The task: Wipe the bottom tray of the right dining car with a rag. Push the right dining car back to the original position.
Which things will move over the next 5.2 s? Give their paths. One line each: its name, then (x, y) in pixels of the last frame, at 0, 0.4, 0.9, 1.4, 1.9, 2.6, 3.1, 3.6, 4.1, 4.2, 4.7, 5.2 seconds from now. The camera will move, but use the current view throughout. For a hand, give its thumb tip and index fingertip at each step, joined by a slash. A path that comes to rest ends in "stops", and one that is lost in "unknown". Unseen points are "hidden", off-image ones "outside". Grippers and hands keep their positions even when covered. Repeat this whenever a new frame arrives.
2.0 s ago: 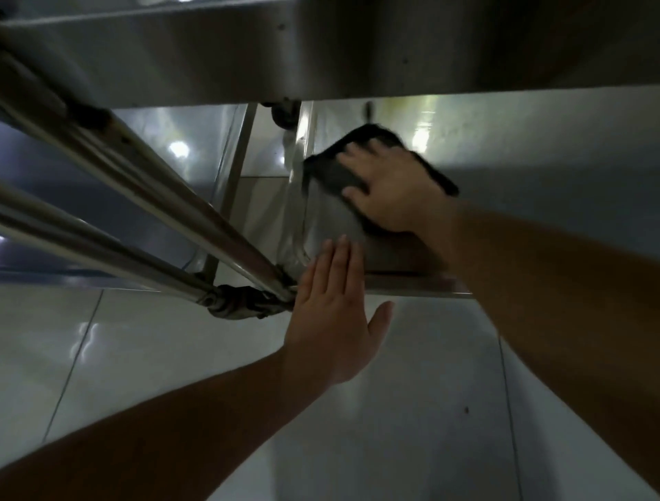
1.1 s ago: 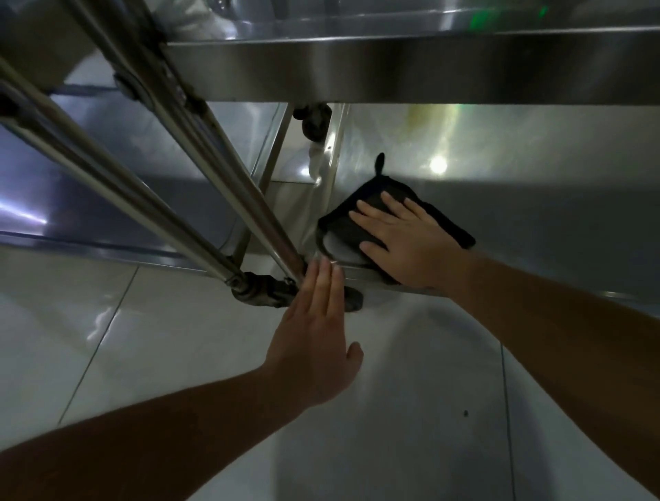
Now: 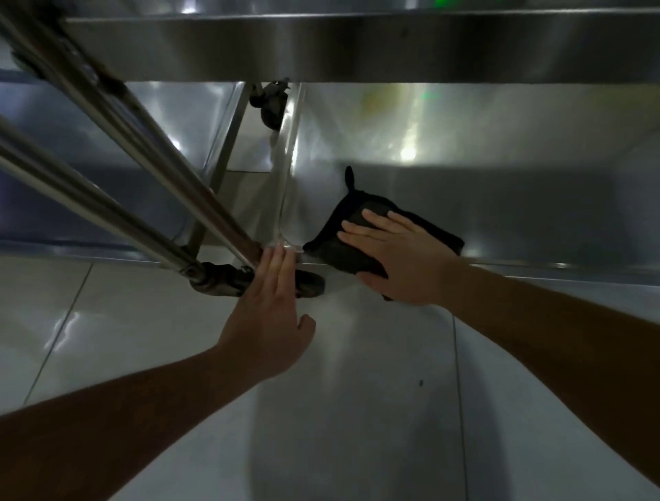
black rag: (373, 232) (450, 240) (515, 257) outside hidden hidden hidden hidden hidden hidden hidden hidden
left hand: (308, 309)/(288, 245) (365, 301)/(350, 231) (408, 314)/(408, 241) outside/(508, 413) unknown
right hand: (356, 269)/(341, 225) (429, 273)/(418, 232) (516, 284)/(485, 250) outside unknown

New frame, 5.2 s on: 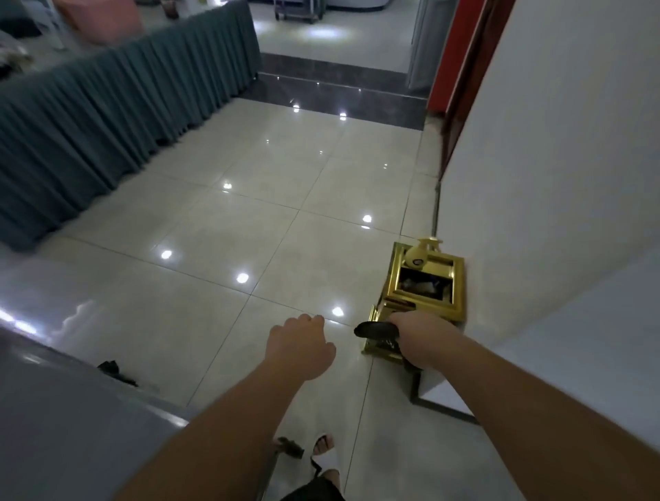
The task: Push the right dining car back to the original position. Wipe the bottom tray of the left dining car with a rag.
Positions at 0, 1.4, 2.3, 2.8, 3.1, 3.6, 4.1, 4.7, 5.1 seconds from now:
black rag: (392, 335) (149, 247) (154, 308) (209, 354) (221, 376) (233, 427) (241, 476) (247, 463) (254, 476)
left hand: (329, 339)/(318, 322) (134, 291)/(122, 304) (217, 325)/(221, 344) (257, 358)/(261, 374) (259, 375)/(262, 388) (273, 415)/(274, 425) (272, 439)/(283, 464) (269, 452)/(272, 447) (270, 452)/(272, 446)
right hand: (404, 343)/(391, 331) (160, 239)/(151, 246) (159, 292)/(156, 310) (208, 345)/(211, 355) (218, 372)/(223, 374) (231, 424)/(235, 429) (241, 468)/(238, 481) (259, 454)/(257, 474) (267, 468)/(266, 490)

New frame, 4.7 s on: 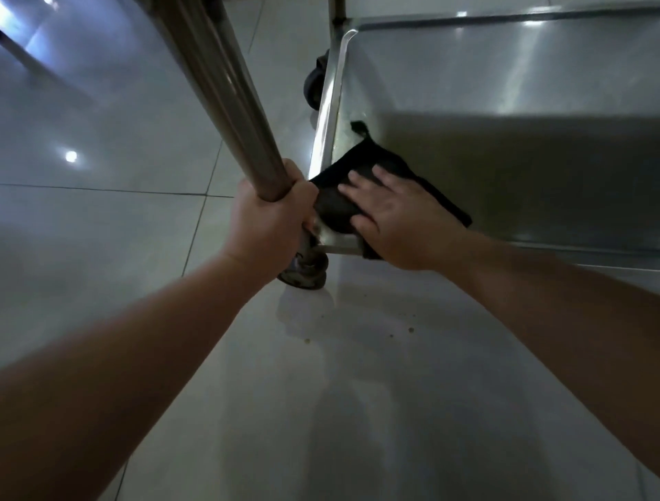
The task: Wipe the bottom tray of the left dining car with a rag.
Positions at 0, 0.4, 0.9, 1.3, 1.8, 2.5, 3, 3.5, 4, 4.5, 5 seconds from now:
black rag: (376, 191) (348, 171) (359, 95) (367, 160) (355, 180) (477, 220) outside outside outside outside outside
left hand: (307, 196)/(299, 206) (304, 196)/(294, 204) (305, 196)/(296, 201) (306, 191)/(298, 202) (306, 191)/(294, 202) (338, 288)/(321, 279) (552, 305)/(557, 249) outside outside outside outside
right hand: (353, 214)/(342, 179) (319, 191)/(308, 156) (332, 106)/(338, 79) (352, 184)/(335, 145) (316, 212)/(309, 168) (457, 254)/(436, 212) (646, 274)/(612, 229) outside outside outside outside

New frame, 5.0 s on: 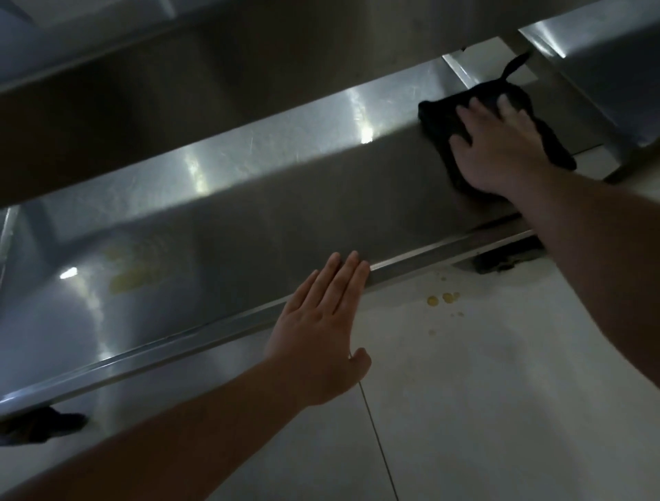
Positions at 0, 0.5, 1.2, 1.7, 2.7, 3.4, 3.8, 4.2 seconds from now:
black rag: (490, 132) (386, 188) (230, 240) (236, 200) (97, 277) (205, 298) (299, 279) (432, 238)
left hand: (368, 346)/(361, 260) (377, 333)/(363, 257) (236, 385)/(205, 312) (80, 354)/(64, 316) (62, 351)/(45, 316) (63, 349)/(49, 312) (202, 339)/(188, 289) (279, 326)/(255, 272)
right hand: (453, 135)/(462, 107) (357, 212)/(349, 178) (207, 268)/(197, 234) (197, 208)/(219, 175) (74, 304)/(69, 270) (196, 346)/(183, 296) (285, 320)/(270, 273) (414, 264)/(398, 217)

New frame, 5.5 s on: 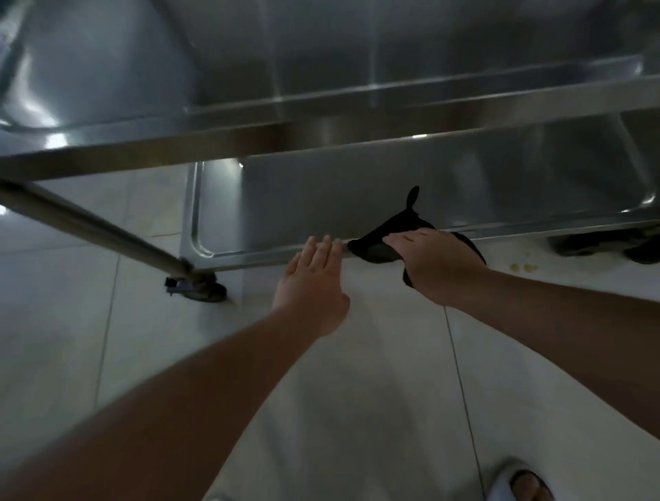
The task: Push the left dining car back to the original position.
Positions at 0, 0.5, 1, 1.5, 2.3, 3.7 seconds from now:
black rag: (408, 242) (489, 451) hidden hidden hidden hidden
left hand: (340, 288)/(333, 234) (317, 447)/(277, 323) unknown
right hand: (414, 263)/(389, 234) (535, 491)/(477, 417) unknown

